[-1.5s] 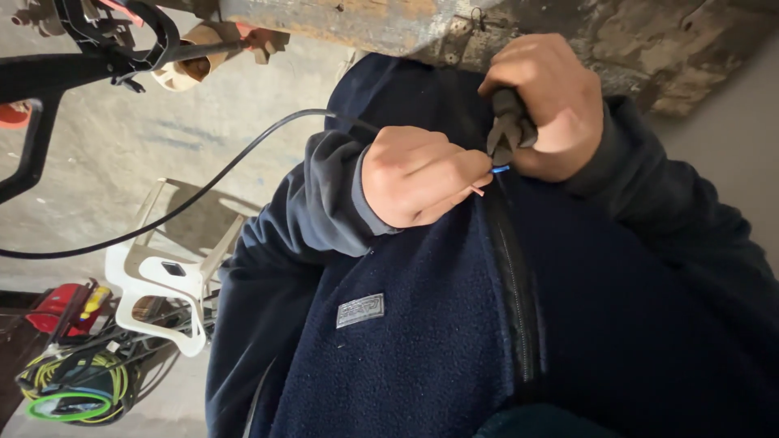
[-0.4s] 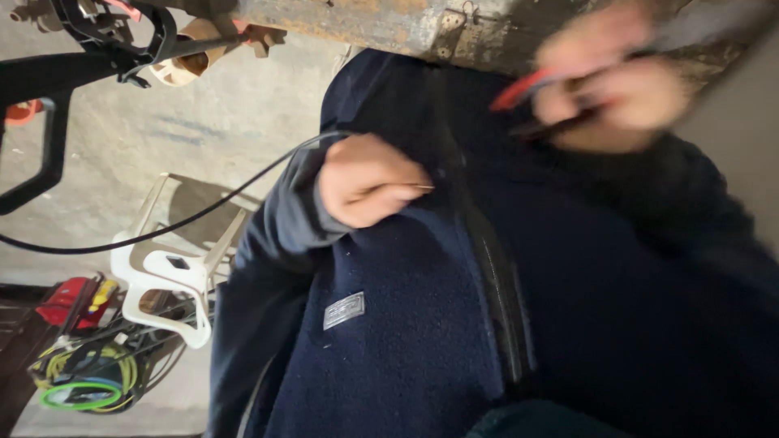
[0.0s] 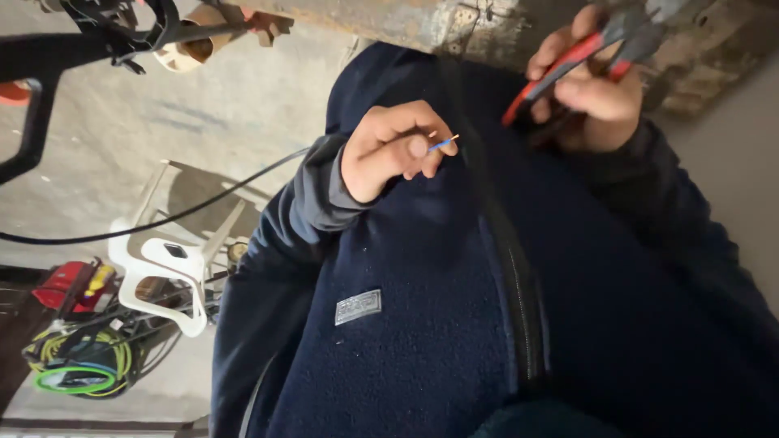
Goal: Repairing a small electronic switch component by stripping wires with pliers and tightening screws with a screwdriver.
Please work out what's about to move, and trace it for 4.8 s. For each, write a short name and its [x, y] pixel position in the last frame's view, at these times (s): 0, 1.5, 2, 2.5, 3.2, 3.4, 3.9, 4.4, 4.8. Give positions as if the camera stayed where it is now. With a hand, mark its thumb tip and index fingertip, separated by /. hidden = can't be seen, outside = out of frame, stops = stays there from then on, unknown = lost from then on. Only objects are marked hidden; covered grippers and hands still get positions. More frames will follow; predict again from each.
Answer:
black electrical cable: [219, 196] [207, 205] [209, 205] [208, 205] [203, 205] [203, 204] [209, 200] [213, 196] [220, 195]
red-handled cutting pliers: [602, 55] [463, 94] [463, 95] [457, 95] [446, 96] [448, 96] [456, 101] [470, 110] [488, 122]
left hand: [427, 142]/[445, 153] [436, 135]/[455, 147] [438, 135]/[456, 152] [437, 142]/[446, 152] [434, 143]/[439, 164] [432, 144]/[440, 163] [437, 149]/[439, 154] [443, 156]/[444, 156] [456, 157]/[458, 160]
right hand: [571, 93]/[582, 35] [454, 103]/[450, 61] [460, 105]/[450, 63] [444, 87]/[452, 61] [434, 89]/[433, 54] [441, 86]/[443, 60] [443, 95]/[446, 58] [450, 97]/[465, 76] [470, 133]/[477, 103]

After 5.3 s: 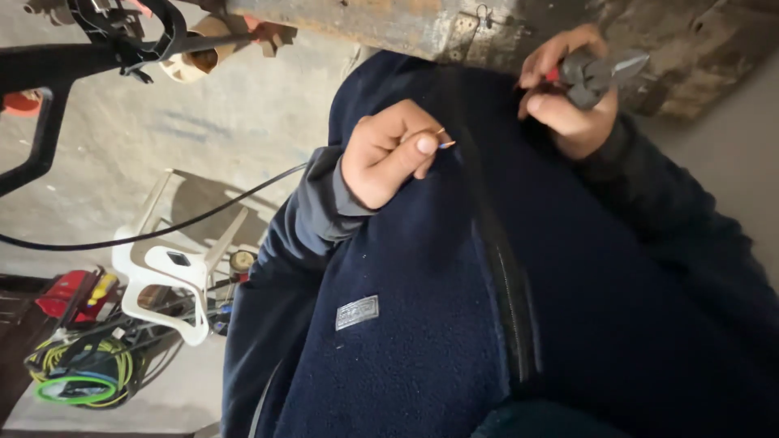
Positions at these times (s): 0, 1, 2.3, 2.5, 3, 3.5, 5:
black electrical cable: [225, 204] [212, 237] [215, 208] [215, 203] [217, 197] [215, 192] [209, 179]
red-handled cutting pliers: [582, 75] hidden [559, 34] stops
left hand: [426, 144]/[436, 149] [431, 136]/[416, 125] [424, 141]/[427, 132] [425, 140]/[427, 132] [426, 140]/[427, 131] [428, 142]/[432, 132] [433, 133]/[437, 123]
right hand: [541, 101]/[561, 66] [566, 67]/[577, 35] [444, 131]/[447, 114] [449, 133]/[451, 121] [449, 127]/[453, 114] [461, 126]/[463, 133] [449, 115]/[447, 104]

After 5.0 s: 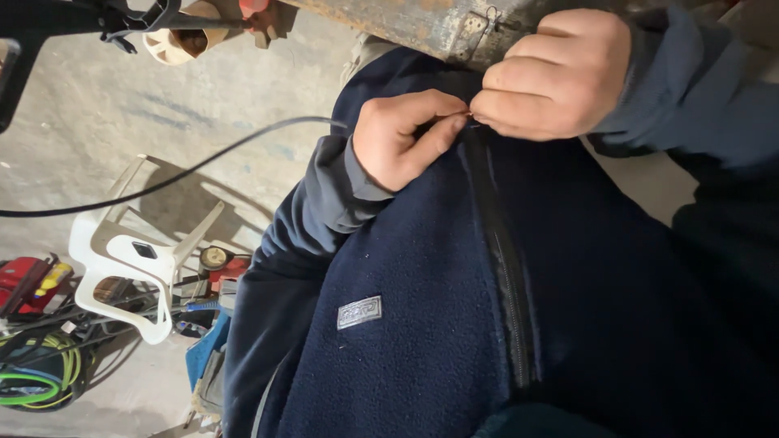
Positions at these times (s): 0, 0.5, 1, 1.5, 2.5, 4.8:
black electrical cable: [219, 155] [217, 139] [219, 133] [226, 145] [236, 151] [216, 198]
left hand: [459, 123]/[465, 113] [459, 120]/[460, 105] [462, 122]/[465, 104] [461, 125]/[463, 110] [466, 125]/[466, 113] [430, 134]/[421, 114]
right hand: [479, 105]/[478, 93] [495, 96]/[496, 83] [480, 107]/[486, 103] [490, 108]/[483, 87] [479, 117]/[492, 100] [445, 26]/[446, 9]

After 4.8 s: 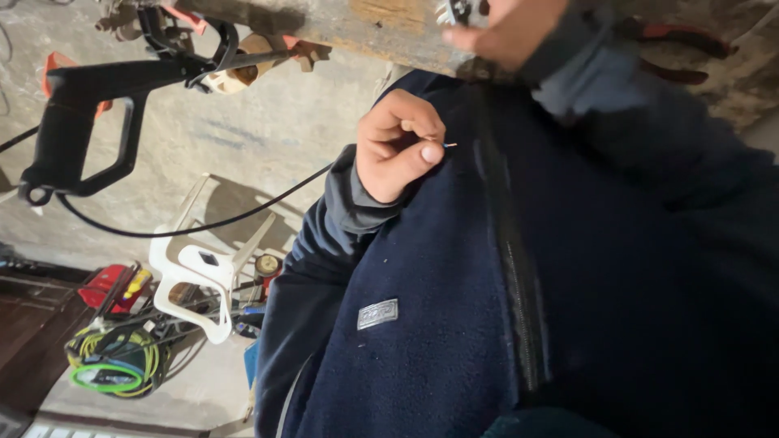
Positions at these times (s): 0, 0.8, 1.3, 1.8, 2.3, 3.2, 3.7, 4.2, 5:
black electrical cable: [243, 215] [279, 192] [275, 200] [267, 202] [268, 201] [268, 176] [265, 171] [264, 175] [262, 168]
small gray switch component: [463, 10] [484, 118] [479, 112] [506, 76] [491, 86] [487, 91] [484, 93] [484, 94] [477, 117]
left hand: [436, 150]/[426, 132] [491, 155]/[473, 96] [483, 152]/[471, 82] [452, 126]/[446, 120] [463, 131]/[454, 120] [470, 123]/[469, 112] [465, 129]/[467, 114] [468, 122]/[468, 110] [457, 137]/[460, 132]
right hand: [452, 46]/[453, 30] [493, 146]/[497, 73] [492, 150]/[488, 84] [515, 112]/[523, 46] [502, 121]/[508, 54] [509, 123]/[493, 61] [506, 122]/[497, 65] [502, 123]/[492, 61] [487, 143]/[477, 89]

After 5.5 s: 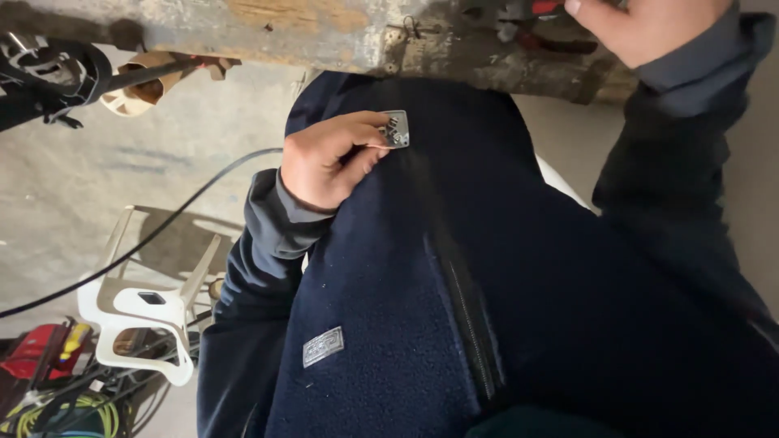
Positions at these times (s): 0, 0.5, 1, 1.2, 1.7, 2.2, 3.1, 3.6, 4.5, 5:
black electrical cable: [170, 219] [146, 263] [138, 281] [152, 289] [157, 308] [160, 304] [157, 308] [156, 306] [162, 294] [165, 297]
small gray switch component: [391, 129] [375, 123] [377, 115] [371, 75] [341, 50] stops
black and orange screwdriver: hidden hidden hidden hidden [502, 93] [462, 91] [450, 96] [445, 98] [445, 97] [443, 87]
left hand: [381, 147]/[379, 140] [364, 138]/[363, 122] [362, 124]/[360, 115] [356, 95]/[350, 82] [329, 71]/[322, 59] [322, 71]/[317, 63] [325, 70]/[320, 58] [324, 71]/[319, 60] [331, 67]/[323, 55] [327, 65]/[319, 52]

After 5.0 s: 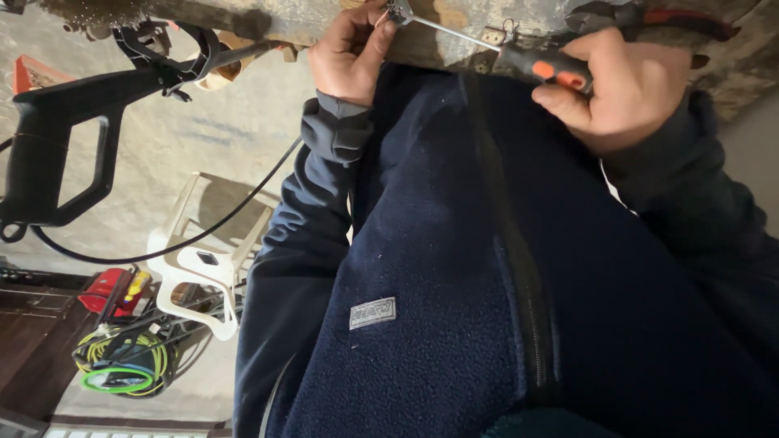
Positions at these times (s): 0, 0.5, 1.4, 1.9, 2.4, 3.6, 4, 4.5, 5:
black electrical cable: [204, 235] [203, 233] [207, 227] [201, 230] [200, 212] [195, 204] [195, 207] [200, 209] [204, 184]
small gray switch component: [399, 11] [401, 10] [404, 5] outside [394, 5] outside outside [388, 2] [420, 18]
black and orange screwdriver: [505, 52] [512, 43] [520, 42] [508, 38] [499, 50] [483, 54] [482, 50] [489, 47] [534, 18]
left hand: [387, 24]/[380, 10] [390, 22]/[382, 10] [394, 18]/[386, 8] [392, 16]/outside [393, 21]/outside [390, 11]/outside [395, 12]/outside [396, 17]/outside [407, 52]/[402, 7]
right hand: [535, 98]/[576, 58] [544, 93]/[591, 40] [545, 86]/[589, 48] [537, 76]/[550, 29] [531, 88]/[539, 61] [506, 75]/[507, 46] [499, 79]/[495, 35] [505, 70]/[515, 43] [500, 66]/[512, 49]

